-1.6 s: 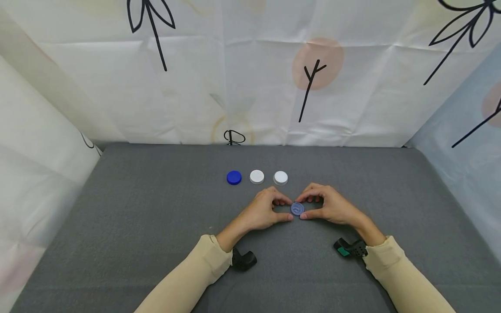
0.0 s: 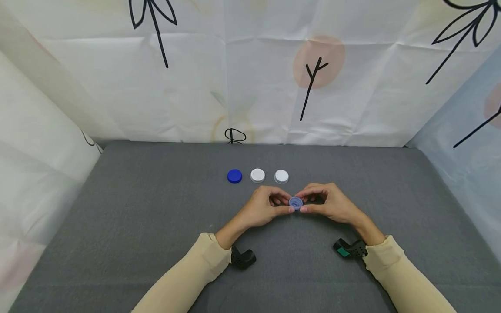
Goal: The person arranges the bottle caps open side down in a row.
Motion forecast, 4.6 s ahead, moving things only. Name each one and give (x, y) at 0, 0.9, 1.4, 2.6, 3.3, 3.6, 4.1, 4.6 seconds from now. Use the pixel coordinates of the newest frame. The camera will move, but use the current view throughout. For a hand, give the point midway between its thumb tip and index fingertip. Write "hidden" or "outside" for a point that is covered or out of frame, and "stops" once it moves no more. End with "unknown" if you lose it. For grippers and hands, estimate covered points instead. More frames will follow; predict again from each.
light blue bottle cap: (296, 203) (297, 200) (296, 201) (296, 198) (294, 199) (295, 196) (301, 176) (305, 175)
left hand: (293, 207) (293, 204) (291, 203) (291, 201) (293, 202) (294, 200) (300, 180) (304, 176)
right hand: (298, 205) (298, 203) (297, 205) (299, 201) (296, 202) (297, 199) (303, 180) (307, 177)

